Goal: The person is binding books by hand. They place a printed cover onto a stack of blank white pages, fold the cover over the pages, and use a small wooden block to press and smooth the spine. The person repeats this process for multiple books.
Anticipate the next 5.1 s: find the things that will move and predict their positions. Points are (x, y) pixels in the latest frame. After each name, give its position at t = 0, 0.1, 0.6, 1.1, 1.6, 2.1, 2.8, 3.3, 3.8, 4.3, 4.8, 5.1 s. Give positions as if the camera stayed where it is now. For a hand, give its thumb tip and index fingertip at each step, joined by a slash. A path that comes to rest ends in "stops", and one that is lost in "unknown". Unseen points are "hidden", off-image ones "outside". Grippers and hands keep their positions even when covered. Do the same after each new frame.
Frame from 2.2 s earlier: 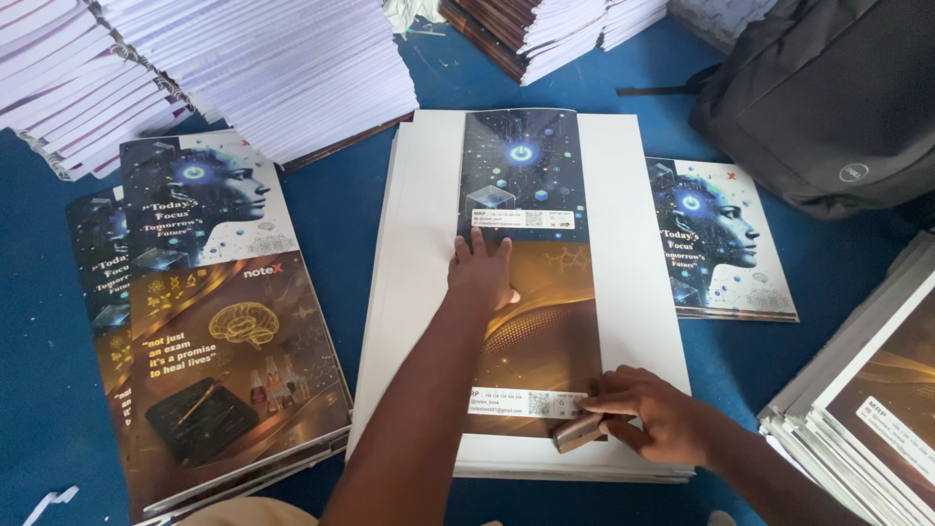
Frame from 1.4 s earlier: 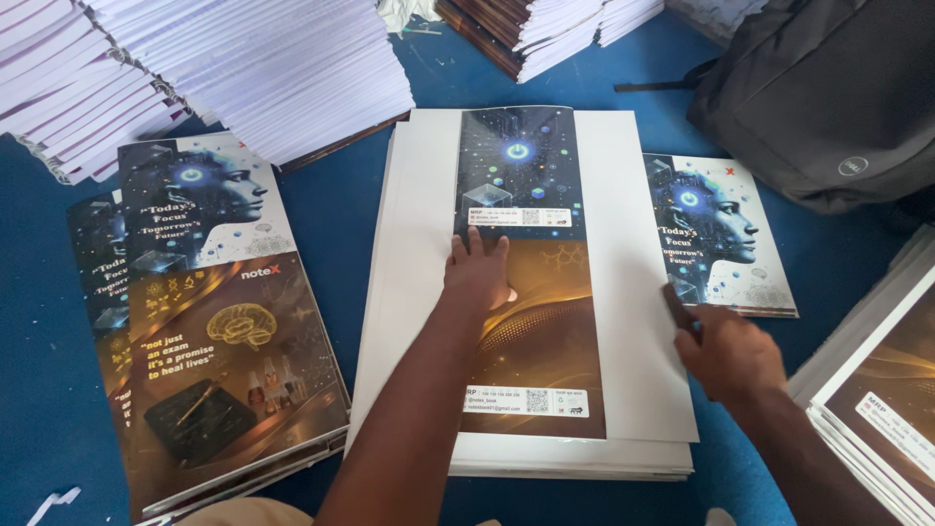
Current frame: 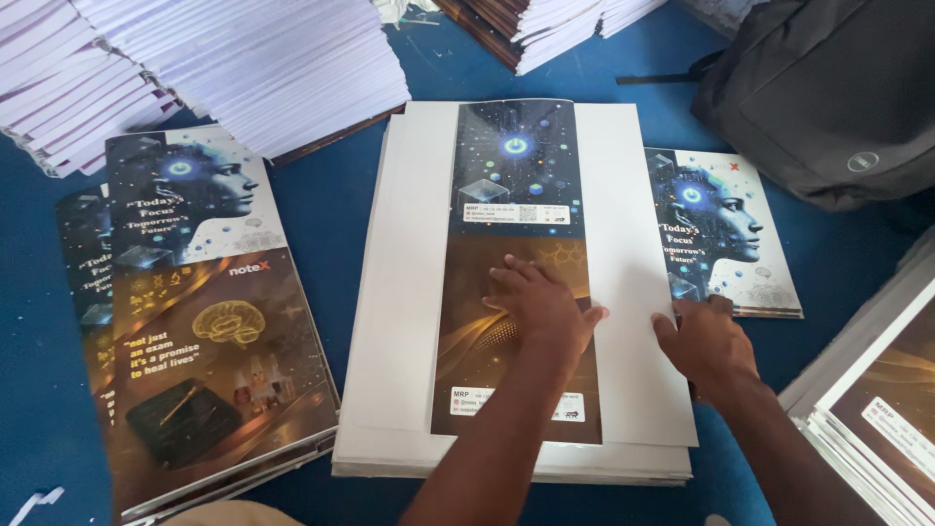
folded booklet with printed cover: (516, 266) (515, 264) (514, 263) (497, 254) (456, 235) (438, 259) (384, 311) (322, 342) (262, 338) (213, 303) (199, 263) (189, 267)
left hand: (600, 313)/(533, 262) (597, 307)/(534, 250) (593, 284)/(534, 247) (554, 248)/(508, 205) (469, 225)/(466, 163) (436, 267)/(414, 215) (366, 331)/(334, 286) (288, 375)/(264, 325) (227, 380)/(194, 340) (149, 335)/(136, 293) (117, 294)/(118, 255) (128, 288)/(112, 276)
right hand: (657, 316)/(679, 314) (655, 316)/(676, 319) (653, 314)/(675, 313) (647, 314)/(668, 314) (648, 315)/(667, 317) (644, 316)/(661, 318) (646, 316)/(661, 321) (641, 316)/(658, 325) (639, 317)/(658, 316) (646, 314)/(666, 314) (654, 304)/(669, 294) (658, 293)/(669, 289)

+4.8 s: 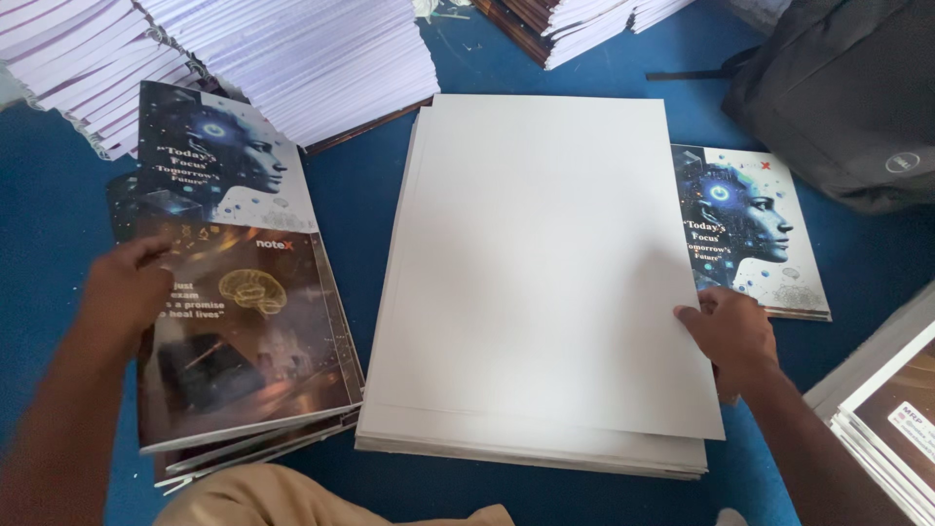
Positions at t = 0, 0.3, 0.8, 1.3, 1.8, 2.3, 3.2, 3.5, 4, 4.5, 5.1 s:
set of large white sheets: (549, 257) (549, 258) (548, 261) (550, 266) (554, 271) (557, 271) (540, 286) (537, 290) (532, 289) (532, 288) (525, 285)
left hand: (162, 281)/(164, 245) (171, 277)/(158, 265) (157, 289)/(127, 268) (296, 254)/(288, 240) (400, 296)/(398, 294) (406, 298)/(400, 286) (387, 313)/(383, 295) (387, 313)/(387, 297) (386, 314)/(381, 297) (391, 312)/(384, 304) (384, 314)/(374, 331)
right hand: (679, 312)/(696, 303) (684, 302)/(695, 298) (691, 303)/(691, 298) (694, 305)/(694, 300) (701, 305)/(700, 299) (702, 306)/(702, 297) (679, 332)/(687, 337) (686, 355)/(683, 344) (660, 337)/(680, 355) (669, 353)/(671, 354) (652, 335)/(660, 334)

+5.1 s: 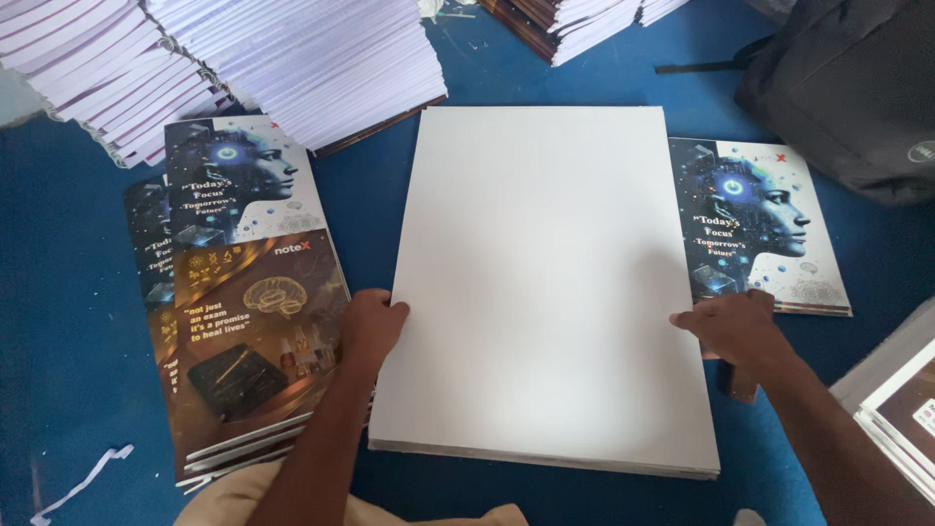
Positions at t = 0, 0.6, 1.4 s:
left hand: (402, 307)/(392, 324) (402, 305)/(397, 308) (410, 309)/(414, 277)
right hand: (678, 326)/(686, 324) (657, 319)/(691, 340) (659, 331)/(698, 308)

